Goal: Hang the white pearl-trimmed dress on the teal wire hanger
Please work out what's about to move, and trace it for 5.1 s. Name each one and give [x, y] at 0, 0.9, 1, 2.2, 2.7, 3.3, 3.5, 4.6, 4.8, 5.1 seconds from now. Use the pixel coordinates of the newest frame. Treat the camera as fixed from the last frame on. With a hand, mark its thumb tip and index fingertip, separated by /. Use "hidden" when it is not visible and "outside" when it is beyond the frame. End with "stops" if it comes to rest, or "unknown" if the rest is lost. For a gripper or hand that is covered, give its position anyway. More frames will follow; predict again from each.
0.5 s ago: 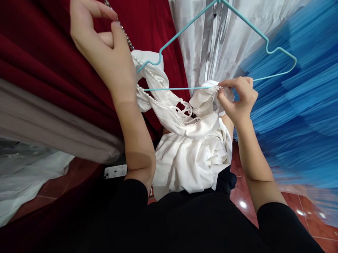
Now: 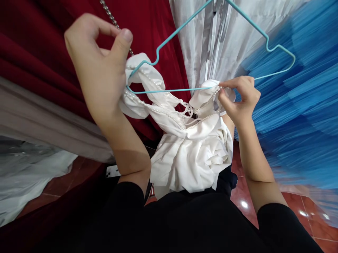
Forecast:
white pearl-trimmed dress: [192, 139] [197, 139] [198, 139] [202, 133] [204, 133] [195, 133] [193, 132] [202, 138] [200, 138] [199, 139]
teal wire hanger: [215, 54] [217, 51] [217, 52] [209, 51] [213, 50] [213, 51] [212, 50] [214, 53] [211, 51] [211, 51]
left hand: [121, 42]/[122, 36] [207, 78]/[212, 78] [209, 85]/[215, 87] [202, 88]/[211, 89] [203, 88]/[210, 90] [181, 59]/[172, 43] [146, 43]/[135, 37] [193, 91]/[199, 87] [192, 92]/[196, 88] [195, 95]/[196, 96]
right hand: [221, 88]/[218, 88] [216, 92]/[216, 90] [217, 95]/[219, 94] [261, 68]/[269, 64] [215, 84]/[213, 80] [207, 91]/[201, 88] [209, 91]/[201, 88] [241, 72]/[245, 57] [261, 55]/[268, 44] [290, 44]/[288, 38]

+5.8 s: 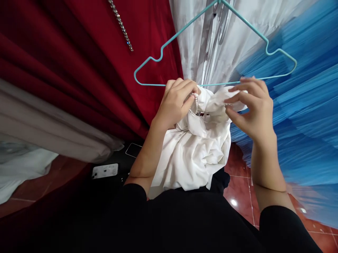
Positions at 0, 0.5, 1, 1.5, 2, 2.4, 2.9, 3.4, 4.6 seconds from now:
white pearl-trimmed dress: [195, 139] [192, 139] [188, 137] [195, 138] [198, 130] [199, 132] [198, 134] [192, 131] [198, 137]
teal wire hanger: [215, 52] [209, 49] [216, 51] [218, 51] [216, 52] [212, 51] [213, 51] [216, 53] [209, 49]
left hand: [195, 96]/[197, 97] [174, 103]/[174, 102] [124, 36]/[114, 43] [205, 84]/[212, 87] [200, 88]/[211, 89] [198, 89]/[210, 88] [188, 75]/[196, 71] [117, 56]/[123, 42] [188, 87]/[191, 88]
right hand: [227, 106]/[225, 106] [217, 92]/[211, 88] [224, 92]/[217, 89] [217, 95]/[218, 93] [297, 84]/[308, 85] [265, 39]/[278, 44] [207, 90]/[202, 81] [211, 90]/[204, 89] [277, 60]/[273, 54]

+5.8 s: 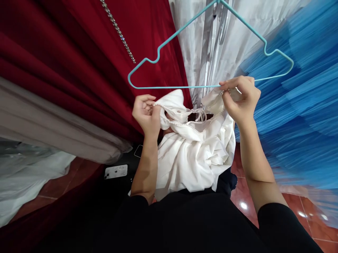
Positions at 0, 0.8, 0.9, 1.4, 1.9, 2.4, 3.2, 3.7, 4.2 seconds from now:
white pearl-trimmed dress: [195, 141] [196, 140] [198, 140] [202, 134] [203, 133] [197, 134] [194, 134] [195, 135] [201, 138]
teal wire hanger: [213, 53] [214, 53] [215, 52] [212, 56] [210, 54] [211, 54] [215, 53] [211, 52] [203, 52]
left hand: [157, 101]/[154, 100] [205, 72]/[207, 74] [209, 83]/[214, 88] [200, 89]/[209, 93] [199, 90]/[209, 92] [169, 73]/[167, 68] [139, 89]/[139, 80] [165, 100]/[168, 102] [189, 91]/[193, 89]
right hand: [226, 93]/[220, 92] [223, 93]/[219, 92] [221, 94]/[218, 92] [302, 82]/[305, 88] [262, 58]/[258, 54] [210, 94]/[202, 86] [214, 93]/[205, 87] [211, 94]/[201, 86] [231, 83]/[236, 66]

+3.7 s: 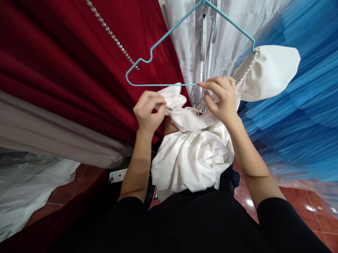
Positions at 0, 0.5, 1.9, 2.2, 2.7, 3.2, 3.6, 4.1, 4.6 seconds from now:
teal wire hanger: [203, 51] [195, 51] [209, 52] [209, 53] [210, 52] [203, 55] [202, 54] [206, 54] [205, 53]
left hand: [162, 102]/[165, 104] [185, 92]/[189, 89] [154, 97]/[143, 100] [125, 63]/[111, 70] [196, 72]/[193, 74] [192, 89]/[202, 89] [191, 90]/[202, 91] [196, 92]/[204, 93] [135, 72]/[140, 60]
right hand: [207, 92]/[197, 85] [226, 80]/[229, 63] [217, 89]/[212, 86] [218, 91]/[214, 91] [218, 92]/[214, 92] [290, 75]/[290, 76] [267, 49]/[268, 37] [205, 93]/[199, 88] [207, 91]/[200, 89]

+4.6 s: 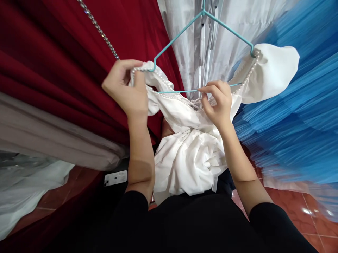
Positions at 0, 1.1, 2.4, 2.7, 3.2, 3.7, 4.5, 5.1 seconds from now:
white pearl-trimmed dress: [191, 136] [199, 139] [197, 142] [193, 144] [189, 142] [192, 142] [198, 134] [196, 134]
left hand: [135, 75]/[140, 63] [184, 95]/[191, 94] [181, 96]/[190, 93] [167, 111]/[164, 107] [118, 79]/[112, 67] [185, 72]/[184, 69] [192, 93]/[203, 94] [190, 93]/[202, 94]
right hand: [206, 95]/[199, 93] [245, 69]/[249, 57] [208, 94]/[203, 92] [216, 93]/[210, 88] [217, 93]/[209, 92] [215, 95]/[208, 93] [297, 67]/[303, 73] [239, 61]/[236, 63]

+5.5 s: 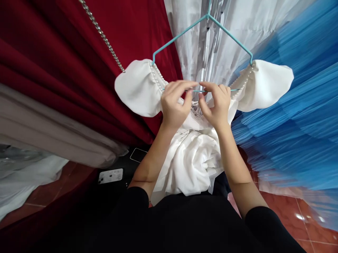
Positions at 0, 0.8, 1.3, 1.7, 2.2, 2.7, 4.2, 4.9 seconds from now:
white pearl-trimmed dress: [195, 138] [189, 138] [196, 141] [196, 141] [197, 141] [196, 141] [185, 143] [194, 143]
teal wire hanger: [204, 61] [193, 59] [205, 61] [208, 60] [204, 60] [203, 60] [212, 60] [211, 60]
left hand: [188, 88]/[196, 87] [140, 91]/[140, 88] [185, 93]/[190, 89] [187, 99]/[191, 97] [181, 97]/[188, 91] [181, 95]/[187, 95] [130, 55]/[122, 63] [197, 94]/[206, 96]
right hand: [201, 96]/[196, 89] [201, 98]/[190, 94] [204, 100]/[196, 94] [244, 74]/[251, 61] [258, 60]/[259, 55] [276, 75]/[275, 68] [218, 96]/[213, 93] [225, 107]/[225, 106]

